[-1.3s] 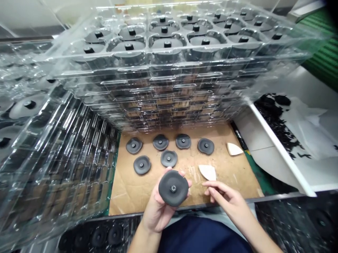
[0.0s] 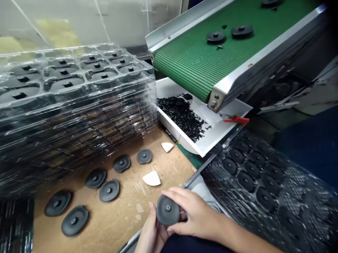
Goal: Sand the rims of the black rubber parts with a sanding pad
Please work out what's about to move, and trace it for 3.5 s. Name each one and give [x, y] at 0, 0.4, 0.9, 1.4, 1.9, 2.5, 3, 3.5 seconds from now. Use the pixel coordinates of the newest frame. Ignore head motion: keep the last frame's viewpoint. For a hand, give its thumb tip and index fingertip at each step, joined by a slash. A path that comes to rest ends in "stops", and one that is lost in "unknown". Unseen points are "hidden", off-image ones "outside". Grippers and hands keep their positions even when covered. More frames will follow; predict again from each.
black rubber disc with center stud: [168, 209] [216, 164] [210, 158] [215, 146] [218, 153] [188, 218] [196, 223] outside
left hand: [154, 200]/[173, 202] [176, 202]/[179, 199] [195, 173]/[190, 169] [198, 152]/[193, 149] [206, 155]/[205, 155] [178, 213]/[182, 209] [192, 229]/[187, 213] outside
right hand: [170, 232]/[161, 192] [210, 168]/[215, 154] [198, 163]/[202, 155] [209, 140]/[210, 137] [214, 148]/[211, 145] [185, 203]/[181, 196] [194, 210]/[189, 197] outside/[152, 226]

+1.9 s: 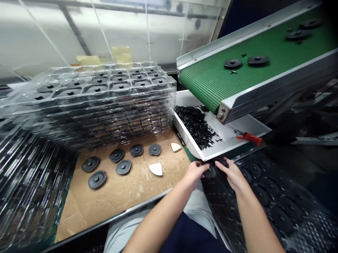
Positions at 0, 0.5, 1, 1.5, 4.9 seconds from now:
black rubber disc with center stud: [221, 163] [179, 204] [185, 211] [144, 226] hidden
left hand: [208, 162]/[208, 162] [170, 200]/[175, 200] [179, 218]/[178, 205] [113, 229]/[129, 215] unknown
right hand: [218, 157]/[216, 155] [178, 195]/[176, 190] [184, 203]/[183, 194] [145, 221]/[147, 203] [190, 117]/[191, 115]

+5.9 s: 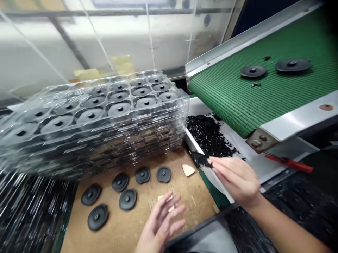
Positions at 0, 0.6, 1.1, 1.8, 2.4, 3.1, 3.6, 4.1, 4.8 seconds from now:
black rubber disc with center stud: [201, 160] outside outside outside outside outside outside outside outside
white wedge-shaped sanding pad: [166, 202] [166, 202] [166, 202] [166, 202] [166, 202] [166, 202] [167, 204] [128, 232] outside
right hand: [213, 169]/[207, 165] outside outside outside outside outside [164, 209]/[161, 202] [127, 241]/[120, 231] outside

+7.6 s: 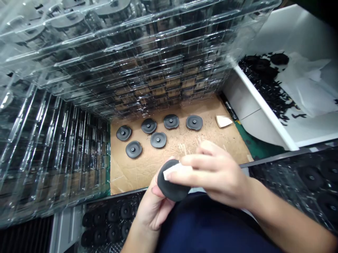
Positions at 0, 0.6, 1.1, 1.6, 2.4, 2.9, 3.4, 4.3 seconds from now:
black rubber disc with center stud: [174, 181] [172, 183] [175, 183] [169, 175] [161, 163] [173, 170] [184, 167] [171, 164]
white wedge-shaped sanding pad: [174, 172] [187, 157] [170, 162] [171, 144] [156, 164] [185, 164] [176, 143] [198, 151]
left hand: [167, 181]/[173, 158] [158, 183]/[175, 164] [170, 179]/[175, 169] unknown
right hand: [191, 169]/[172, 175] [196, 164]/[182, 157] [175, 164]/[160, 167] [179, 147]/[167, 149] [157, 164]/[144, 163] [191, 163]/[177, 160] [192, 143]/[176, 147] [201, 154]/[189, 148]

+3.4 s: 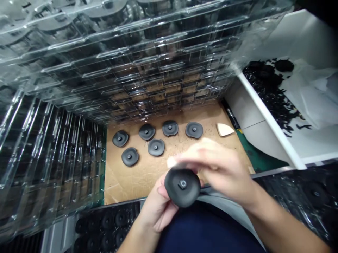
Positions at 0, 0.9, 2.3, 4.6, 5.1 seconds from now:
black rubber disc with center stud: [182, 186] [169, 182] [169, 191] [172, 208] [158, 202]
white wedge-shaped sanding pad: [174, 162] [197, 180] [187, 193] [187, 174] [180, 185]
left hand: [174, 183]/[183, 169] [171, 187]/[161, 160] [159, 195]/[161, 170] [158, 222]/[174, 184] [132, 203]/[162, 170]
right hand: [192, 164]/[174, 167] [202, 175]/[189, 167] [192, 179]/[185, 178] [194, 163]/[183, 161] unknown

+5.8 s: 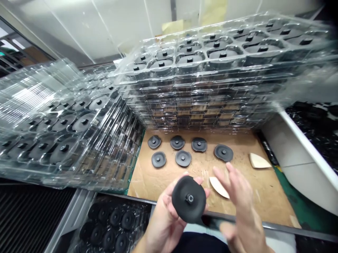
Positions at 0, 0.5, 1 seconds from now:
left hand: [173, 203]/[185, 177] [170, 200]/[181, 175] [193, 210]/[176, 176]
right hand: [215, 242]/[219, 182] [216, 221]/[216, 179] [220, 188]/[221, 176]

